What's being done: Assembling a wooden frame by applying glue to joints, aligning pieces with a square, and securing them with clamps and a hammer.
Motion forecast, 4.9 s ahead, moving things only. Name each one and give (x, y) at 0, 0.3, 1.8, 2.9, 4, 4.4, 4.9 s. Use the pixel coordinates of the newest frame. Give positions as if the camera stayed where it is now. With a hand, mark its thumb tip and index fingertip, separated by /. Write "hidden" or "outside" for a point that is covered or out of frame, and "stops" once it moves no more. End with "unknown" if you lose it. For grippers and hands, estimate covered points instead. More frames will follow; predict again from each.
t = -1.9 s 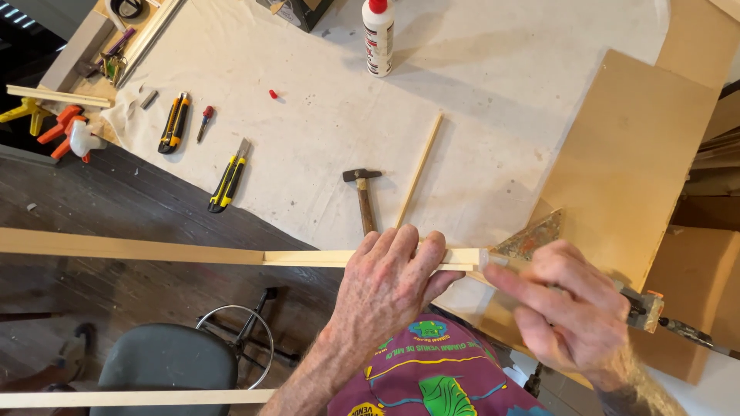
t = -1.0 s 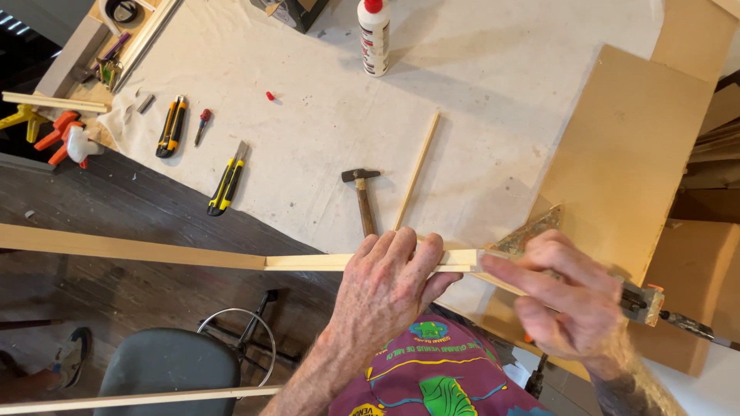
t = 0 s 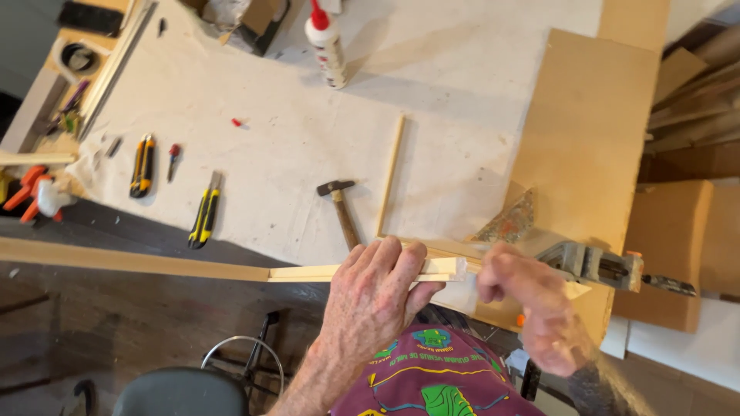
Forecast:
L-shaped wooden frame half: (295, 274) (311, 248) (705, 303) (598, 178) (575, 176) stops
paint-stained triangular square: (512, 220) (512, 220) (512, 220) (512, 220) (512, 220) (530, 218) (559, 236)
thick mitered wooden spacer strip: (462, 248) (462, 248) (462, 248) (486, 277) (463, 279) stops
thin wooden shim stick: hidden hidden (725, 257) (649, 207) (653, 217) (643, 220) (612, 212)
left hand: (445, 283)/(416, 256) (450, 269)/(427, 243) outside (479, 273)/(492, 251) (472, 216)/(481, 197) (543, 243)/(524, 209) (547, 243)/(548, 228)
right hand: (538, 341)/(484, 264) (628, 294)/(531, 246) (688, 361)/(666, 338) (607, 207)/(631, 187) (585, 203)/(607, 186) stops

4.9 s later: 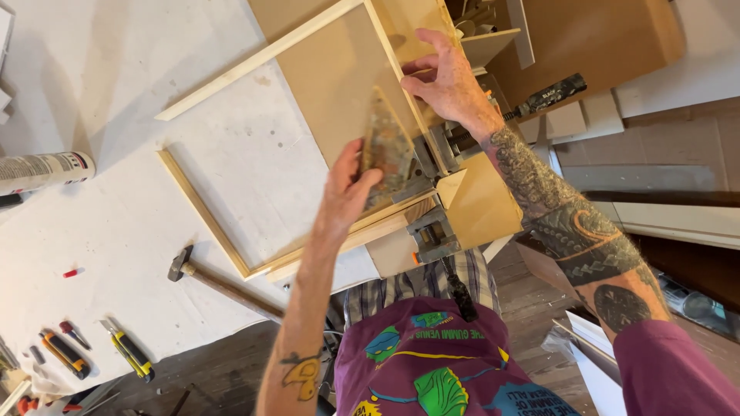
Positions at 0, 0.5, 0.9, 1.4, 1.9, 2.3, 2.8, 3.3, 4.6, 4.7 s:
L-shaped wooden frame half: (382, 35) (384, 38) (387, 39) (392, 56) (389, 55) stops
paint-stained triangular square: (391, 150) (412, 156) (414, 157) (399, 186) (405, 186) (414, 154) stops
metal corner clamp with black screw handles: (437, 168) (437, 168) (437, 168) (437, 168) (437, 168) (437, 168) (460, 142) stops
thick mitered wooden spacer strip: (364, 235) (364, 235) (364, 235) (371, 229) (376, 226) (377, 228) (388, 228) (344, 243) stops
thin wooden shim stick: (423, 72) (424, 70) (427, 72) (420, 93) (412, 114) (427, 134) stops
left hand: (379, 174)/(377, 148) (402, 177)/(399, 144) (404, 176)/(399, 139) (351, 255)/(360, 222) (348, 250)/(361, 225) (347, 250)/(359, 236) (351, 244)/(385, 235) (400, 225)/(422, 217) stops
right hand: (403, 84)/(416, 33) (406, 83)/(417, 33) (409, 83)/(419, 33) (422, 197)/(373, 173) (415, 189)/(379, 176) (436, 245)/(441, 226) (449, 292)/(455, 273) (450, 311)/(468, 292) (464, 294)/(450, 291) (461, 288)/(443, 299)

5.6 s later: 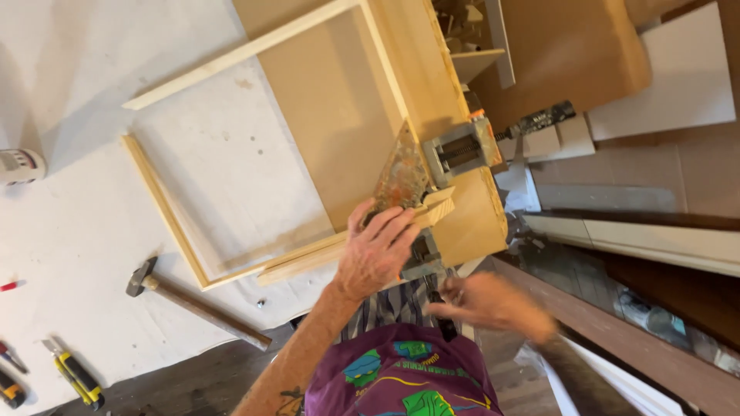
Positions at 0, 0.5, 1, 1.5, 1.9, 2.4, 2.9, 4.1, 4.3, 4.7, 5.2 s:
L-shaped wooden frame half: (377, 37) (381, 41) (382, 47) (384, 48) (386, 56) stops
L-shaped wooden frame half: (185, 250) (193, 246) (197, 239) (201, 238) (197, 230) (204, 222) (201, 221) (181, 232) (181, 235) (178, 237) (177, 251)
left hand: (406, 232)/(420, 224) (418, 232)/(429, 192) (420, 229)/(434, 189) (421, 225)/(435, 187) stops
right hand: (428, 296)/(451, 305) (396, 74)/(395, 54) (404, 93)/(406, 72) (405, 97)/(407, 82) (548, 137)/(545, 91) (546, 105)/(546, 130) (555, 128)/(540, 110) (509, 141)/(523, 126) (512, 140)/(543, 137) (510, 136)/(541, 127) (512, 141)/(526, 122)

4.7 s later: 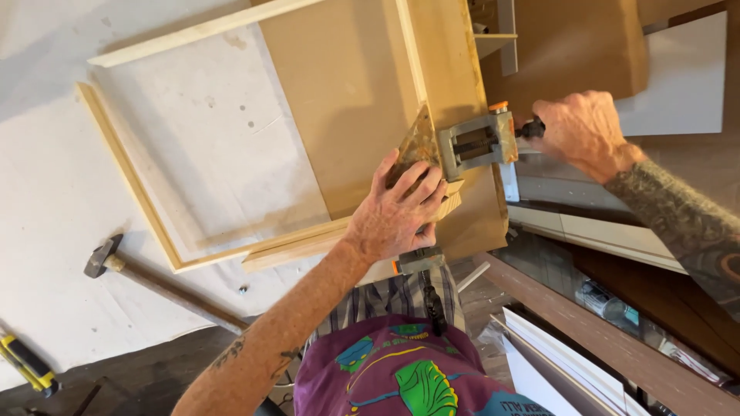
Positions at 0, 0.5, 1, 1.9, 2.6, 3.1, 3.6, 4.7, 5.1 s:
L-shaped wooden frame half: (155, 223) (155, 234) (156, 226) (171, 237) (167, 234) (174, 231) (201, 230) (180, 190) (174, 187)
thick mitered wooden spacer strip: (330, 243) (324, 247) (322, 240) (304, 250) (355, 233) (367, 226) (445, 191) (426, 196) (423, 195)
left hand: (428, 220)/(440, 185) (428, 217)/(443, 185) (427, 216)/(445, 183) (433, 218)/(451, 182) (344, 231)/(350, 219) (351, 225)/(354, 216) (441, 218)/(466, 199) (436, 220)/(461, 190) (433, 219)/(455, 189)
right hand: (521, 133)/(554, 127) (525, 140)/(543, 121) (504, 271)/(492, 278) (444, 255)/(481, 227) (426, 235)/(446, 210) (431, 234)/(446, 212) (432, 232)/(450, 212) (439, 232)/(453, 211) (440, 233)/(457, 209)

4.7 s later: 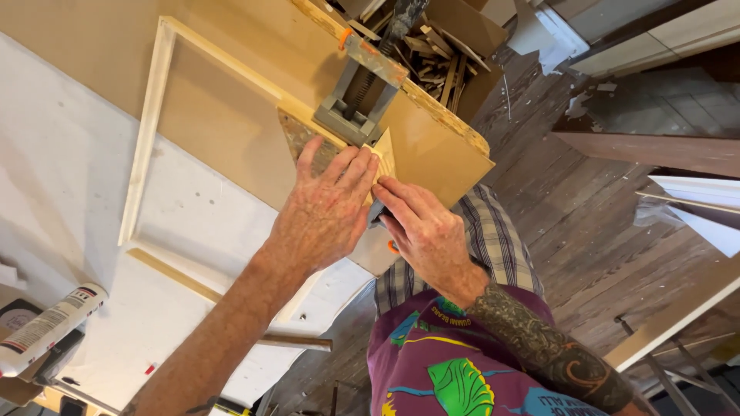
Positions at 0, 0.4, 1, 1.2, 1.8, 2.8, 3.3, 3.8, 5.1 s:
L-shaped wooden frame half: (197, 285) (193, 285) (193, 285) (193, 285) (199, 286) (231, 310) stops
thick mitered wooden spacer strip: (376, 173) (375, 173) (371, 181) (372, 182) (378, 178) (310, 281) (331, 253) stops
left hand: (368, 207)/(375, 163) (367, 206)/(374, 163) (365, 205)/(371, 163) (364, 205)/(371, 163) (365, 203)/(372, 162) (358, 224)/(358, 192) (391, 300)/(384, 299) (364, 302)/(365, 288) (357, 363)/(362, 355)
right hand: (382, 214)/(374, 191) (383, 215)/(376, 187) (450, 251)/(441, 244) (447, 252)/(438, 247) (436, 266)/(464, 279) (385, 211)/(388, 139) (518, 137)/(507, 113) (528, 134)/(530, 115) (377, 169)/(394, 168)

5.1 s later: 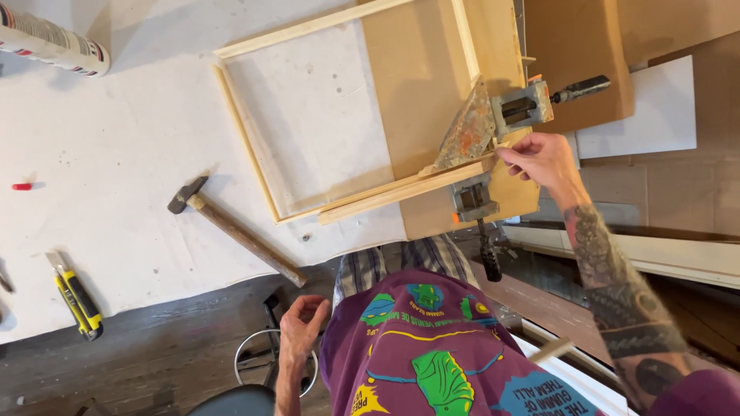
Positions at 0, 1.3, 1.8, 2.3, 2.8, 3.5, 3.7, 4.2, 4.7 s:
small metal nail: hidden hidden (322, 246) (356, 277) (352, 275) (351, 274) (379, 248) (325, 274) (279, 304)
left hand: (326, 304)/(326, 303) (260, 266)/(257, 266) (329, 248)/(322, 243) (362, 280)/(360, 270) (359, 277)/(359, 272) (351, 268)/(356, 266) (328, 246)/(332, 242) (309, 271)/(306, 262) (282, 307)/(278, 304)
right hand: (498, 152)/(507, 160) (564, 184)/(569, 196) (365, 261)/(356, 247) (357, 280)/(351, 275) (353, 279)/(349, 276) (349, 278)/(351, 273) (377, 256)/(378, 254) (330, 276)/(325, 269) (282, 291)/(289, 278)

